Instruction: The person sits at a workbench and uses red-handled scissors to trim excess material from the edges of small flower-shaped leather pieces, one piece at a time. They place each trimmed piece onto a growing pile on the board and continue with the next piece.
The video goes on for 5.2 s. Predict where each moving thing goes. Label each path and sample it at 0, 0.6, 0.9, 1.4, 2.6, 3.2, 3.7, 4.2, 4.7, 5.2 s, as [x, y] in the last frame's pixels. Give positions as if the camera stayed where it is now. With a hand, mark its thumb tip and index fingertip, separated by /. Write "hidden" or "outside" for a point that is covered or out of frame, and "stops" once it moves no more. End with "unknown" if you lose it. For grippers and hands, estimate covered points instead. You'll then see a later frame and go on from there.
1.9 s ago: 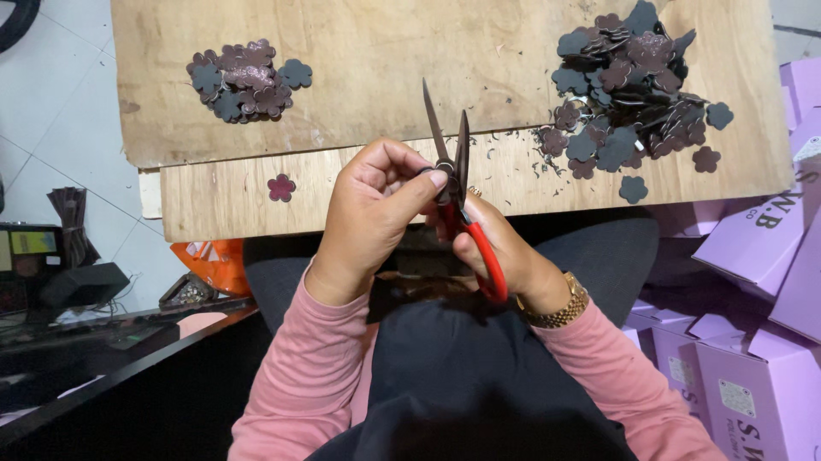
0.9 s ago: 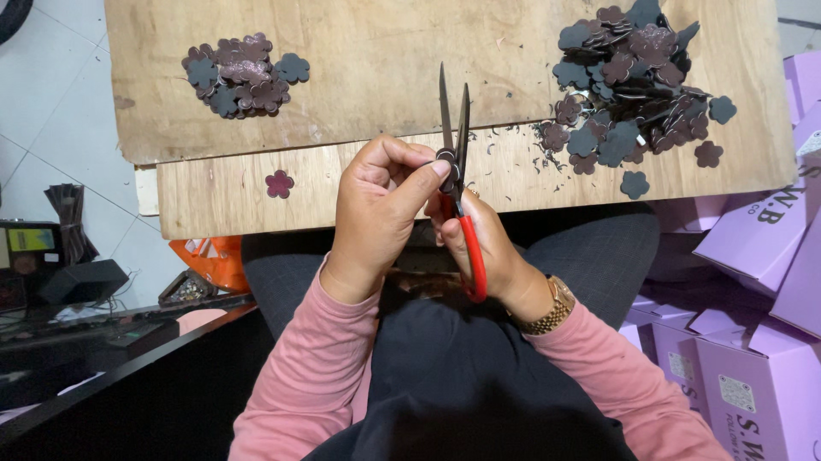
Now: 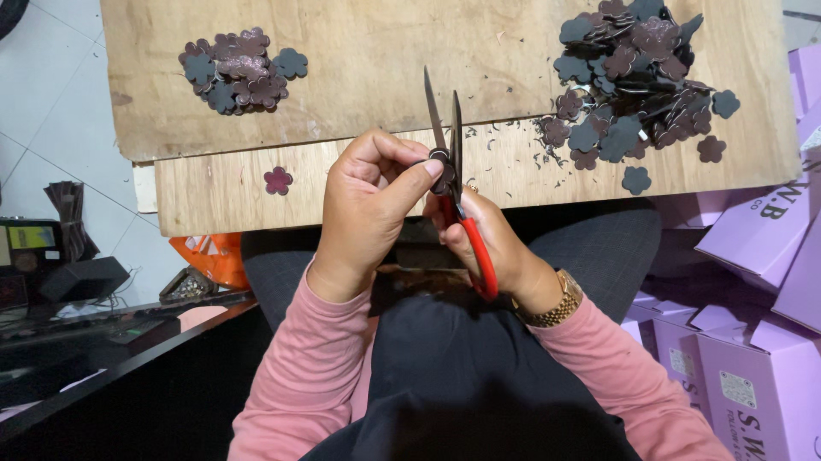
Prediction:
red-handled scissors: [454, 190] [450, 188] [448, 187] [445, 188] [439, 198] [450, 186] [450, 185] [445, 189] [445, 193] [441, 197]
dark brown leather flower: [440, 169] [431, 168] [424, 166] [405, 160] [403, 146] [425, 144] [425, 143] [416, 145] [410, 147] [402, 152]
left hand: [432, 167]/[416, 161] [424, 163]/[409, 156] [419, 160]/[407, 153] [410, 155]/[397, 142] [409, 152]/[388, 112] [427, 151]/[396, 110] [428, 147]/[398, 111] [421, 151]/[388, 108] [417, 154]/[384, 110] [406, 158]/[376, 119]
right hand: [453, 235]/[427, 209] [452, 234]/[430, 209] [451, 234]/[429, 207] [447, 235]/[439, 225] [442, 248]/[414, 209] [447, 233]/[420, 201] [451, 230]/[422, 216] [448, 234]/[427, 225] [452, 236]/[433, 233] [452, 238]/[439, 235]

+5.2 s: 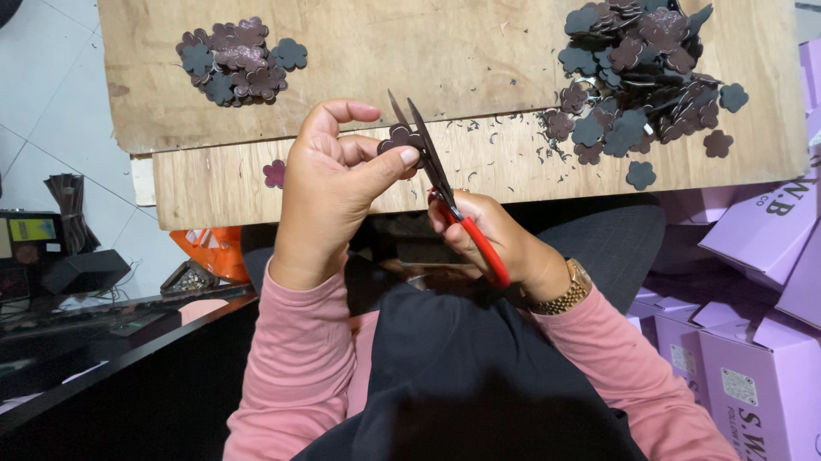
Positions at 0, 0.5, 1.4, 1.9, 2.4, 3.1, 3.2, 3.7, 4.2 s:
red-handled scissors: [441, 191] [441, 191] [513, 143] [457, 186] stops
dark brown leather flower: [402, 146] [397, 139] [428, 157] [432, 152] [440, 161] stops
left hand: [406, 151]/[375, 112] [398, 147]/[369, 107] [429, 161]/[427, 148] [429, 155]/[425, 144] [431, 153]/[436, 147] [436, 160]/[433, 157] stops
right hand: [453, 233]/[440, 230] [452, 235]/[438, 224] [453, 185]/[463, 165] [434, 234]/[427, 188] [438, 228]/[431, 175] [449, 227]/[425, 183] [448, 224]/[427, 191] [450, 220]/[442, 215] [453, 224]/[446, 219]

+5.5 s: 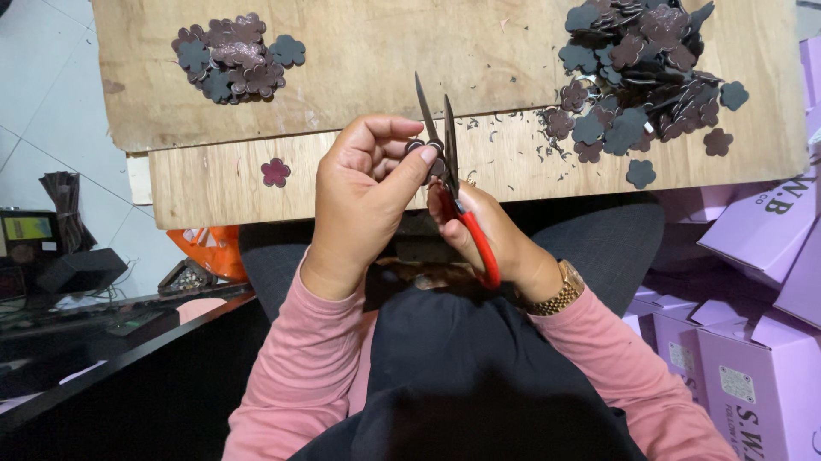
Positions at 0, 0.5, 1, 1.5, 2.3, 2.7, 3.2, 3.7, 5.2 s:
red-handled scissors: [452, 187] [452, 183] [450, 181] [447, 183] [445, 183] [443, 185] [444, 186] [444, 188] [535, 141]
dark brown leather flower: [426, 158] [427, 156] [414, 154] [408, 150] [403, 140] [407, 146] [407, 145] [407, 144] [441, 146]
left hand: [427, 154]/[419, 129] [431, 152]/[419, 127] [424, 153]/[409, 117] [421, 151]/[400, 110] [410, 147]/[386, 107] [413, 154]/[392, 112] [413, 155]/[389, 110] [408, 153]/[384, 108] [437, 152]/[431, 147]
right hand: [452, 231]/[436, 213] [451, 222]/[438, 210] [451, 225]/[446, 221] [447, 226]/[449, 227] [441, 226]/[446, 226] [442, 234]/[443, 225] [448, 230]/[447, 227] [446, 229]/[444, 226] [467, 164]/[479, 159]

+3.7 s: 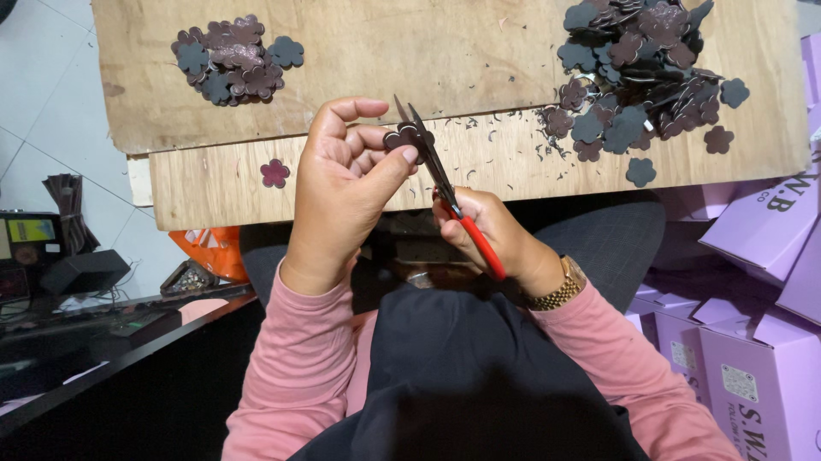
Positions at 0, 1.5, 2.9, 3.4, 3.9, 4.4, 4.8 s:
red-handled scissors: [444, 187] [535, 140] [512, 142] [512, 139] [501, 141] [459, 192] [456, 196]
dark brown leather flower: [407, 143] [440, 145] [426, 147] [433, 147] [426, 157] stops
left hand: [407, 152]/[383, 107] [437, 152]/[430, 146] [406, 152]/[417, 98] [427, 156]/[425, 117] [426, 154]/[425, 152] [431, 163]/[435, 152] [433, 167]/[416, 134]
right hand: [446, 229]/[444, 226] [467, 163]/[479, 158] [475, 162]/[477, 174] [477, 159]/[476, 172] [468, 161]/[465, 176] [442, 241]/[430, 207] [445, 249]/[431, 210]

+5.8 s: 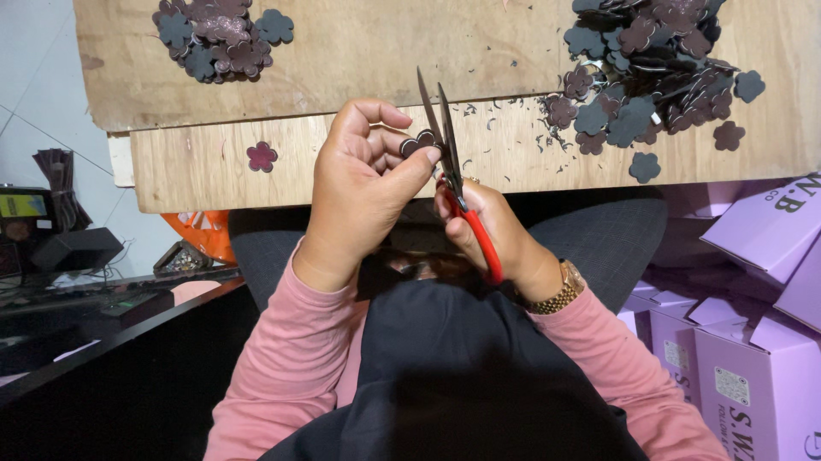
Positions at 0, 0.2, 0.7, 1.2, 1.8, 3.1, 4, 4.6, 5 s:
red-handled scissors: [453, 179] [459, 179] [449, 185] [454, 180] [450, 185] [491, 159] [554, 123] [555, 135] [659, 145]
dark brown leather flower: [421, 147] [415, 141] [419, 141] [428, 138] [419, 141] [396, 123] [216, 27] stops
left hand: [431, 154]/[405, 122] [424, 147]/[413, 123] [427, 147]/[417, 119] [433, 145]/[419, 118] [422, 150]/[400, 115] [392, 119]/[402, 98] [312, 67]/[240, 30] [411, 134]/[349, 90] [528, 168]/[492, 100]
right hand: [452, 228]/[446, 217] [462, 222]/[439, 213] [442, 233]/[428, 200] [452, 230]/[424, 195] [452, 231]/[440, 220] [492, 194]/[465, 177] [567, 141]/[519, 154] [550, 152]/[519, 157] [661, 167]/[608, 152]

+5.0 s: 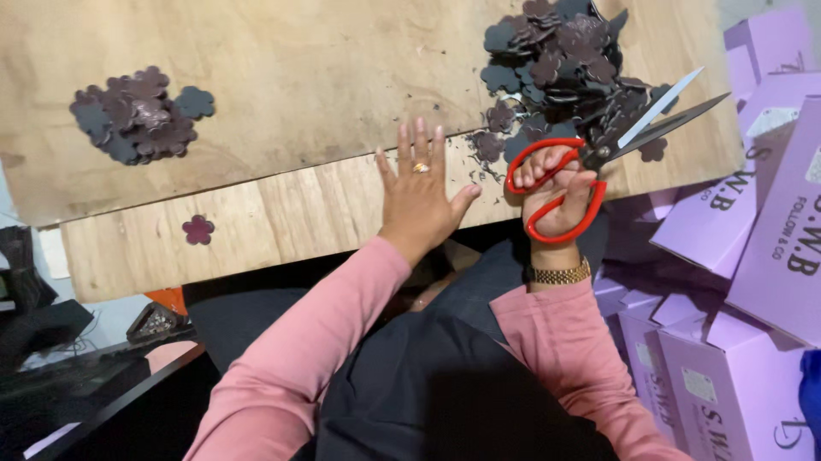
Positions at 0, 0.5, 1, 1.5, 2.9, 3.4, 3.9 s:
red-handled scissors: [594, 156] [595, 159] [582, 145] [577, 131] [558, 156] [553, 156] [573, 150]
brown leather flower with dark grey back: [488, 146] [492, 148] [490, 138] [508, 150] [493, 161] [483, 167] [488, 160]
left hand: [479, 189]/[435, 128] [492, 166]/[473, 143] [470, 144]/[463, 118] [502, 150]/[499, 142] [474, 156]/[468, 132] [472, 147]/[475, 133] [482, 159]/[483, 147]
right hand: [598, 177]/[550, 167] [592, 173]/[549, 165] [520, 150]/[532, 143] [511, 148]/[539, 131] [498, 168]/[522, 163] [492, 171]/[515, 164] [507, 162]/[529, 154]

